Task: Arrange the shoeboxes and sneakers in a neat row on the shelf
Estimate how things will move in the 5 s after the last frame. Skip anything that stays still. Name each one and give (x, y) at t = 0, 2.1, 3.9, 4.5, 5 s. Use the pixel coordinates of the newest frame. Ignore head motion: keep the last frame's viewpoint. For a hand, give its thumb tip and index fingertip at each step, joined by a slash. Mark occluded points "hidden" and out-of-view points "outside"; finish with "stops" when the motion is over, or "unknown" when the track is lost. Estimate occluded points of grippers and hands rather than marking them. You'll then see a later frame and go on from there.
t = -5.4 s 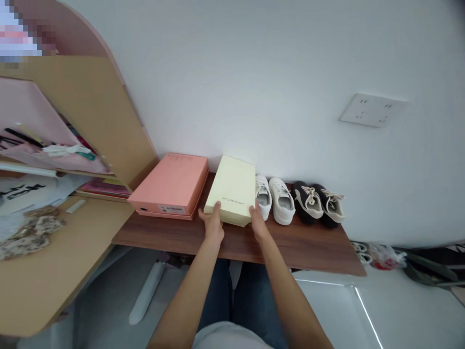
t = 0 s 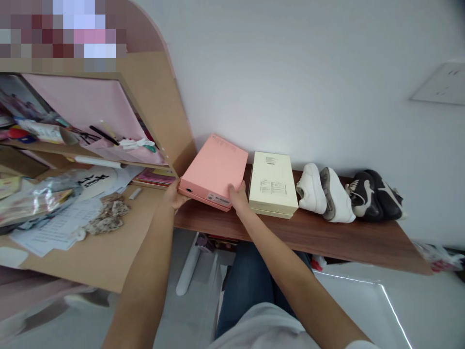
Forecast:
pink shoebox: (214, 173) (225, 170) (216, 175) stops
left hand: (185, 180)/(189, 178) (205, 186)/(208, 188) (186, 184)/(179, 181) (254, 192)/(248, 182) (247, 190)/(253, 193)
right hand: (230, 184)/(239, 178) (236, 178)/(240, 167) (234, 198)/(241, 190) (294, 190)/(294, 180) (288, 190)/(284, 188)

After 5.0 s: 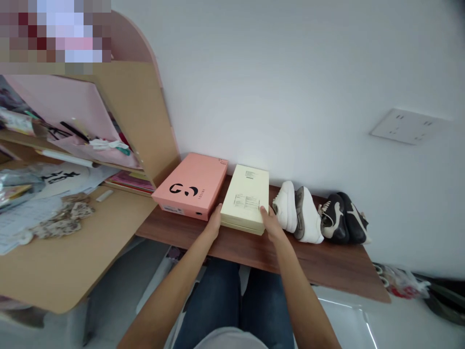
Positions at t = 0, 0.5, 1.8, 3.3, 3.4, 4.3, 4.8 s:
left hand: (221, 203)/(228, 207) (226, 202)/(229, 207) (246, 202)/(241, 193) (229, 203)/(230, 202) (229, 201)/(228, 197) (229, 206)/(224, 199) (228, 207)/(222, 196)
right hand: (261, 207)/(260, 204) (269, 208)/(270, 199) (256, 209)/(262, 198) (277, 211)/(273, 202) (275, 211)/(267, 202) (262, 222)/(258, 214) (274, 225)/(271, 217)

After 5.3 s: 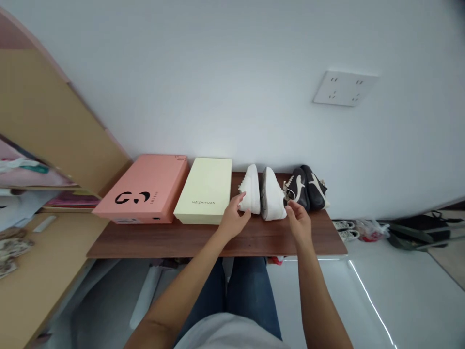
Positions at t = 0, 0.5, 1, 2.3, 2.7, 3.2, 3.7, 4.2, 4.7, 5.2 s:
left hand: (248, 209)/(244, 192) (257, 211)/(247, 200) (259, 210)/(253, 199) (257, 207)/(257, 197) (298, 210)/(292, 196) (311, 210)/(305, 200) (309, 212)/(307, 206) (305, 212)/(304, 206) (311, 202)/(309, 193) (228, 266)/(234, 255)
right hand: (287, 208)/(288, 202) (274, 214)/(276, 210) (277, 207)/(279, 202) (265, 206)/(265, 200) (319, 195)/(324, 190) (315, 200)/(319, 197) (315, 205)/(318, 201) (312, 206)/(314, 202) (315, 200)/(316, 194) (276, 253)/(270, 241)

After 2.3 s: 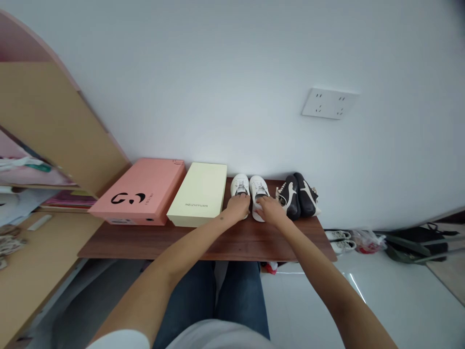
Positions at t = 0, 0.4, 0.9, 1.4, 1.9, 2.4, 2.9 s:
left hand: (249, 212)/(250, 202) (288, 215)/(283, 202) (301, 216)/(295, 206) (299, 218)/(297, 212) (296, 218)/(295, 212) (301, 207)/(299, 199) (216, 269)/(223, 259)
right hand: (257, 210)/(257, 205) (308, 201)/(314, 196) (305, 206)/(310, 204) (305, 211)/(309, 207) (303, 213)/(305, 208) (305, 206)/(307, 200) (263, 256)/(258, 245)

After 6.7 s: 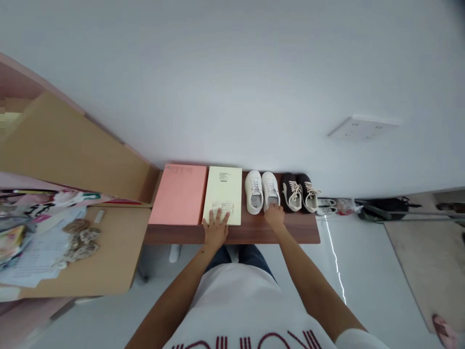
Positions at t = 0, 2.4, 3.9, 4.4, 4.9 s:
white sneaker: (271, 191) (274, 202) stops
left hand: (225, 230)/(228, 216) (250, 229)/(251, 225) unknown
right hand: (266, 211)/(267, 206) (313, 209)/(314, 204) unknown

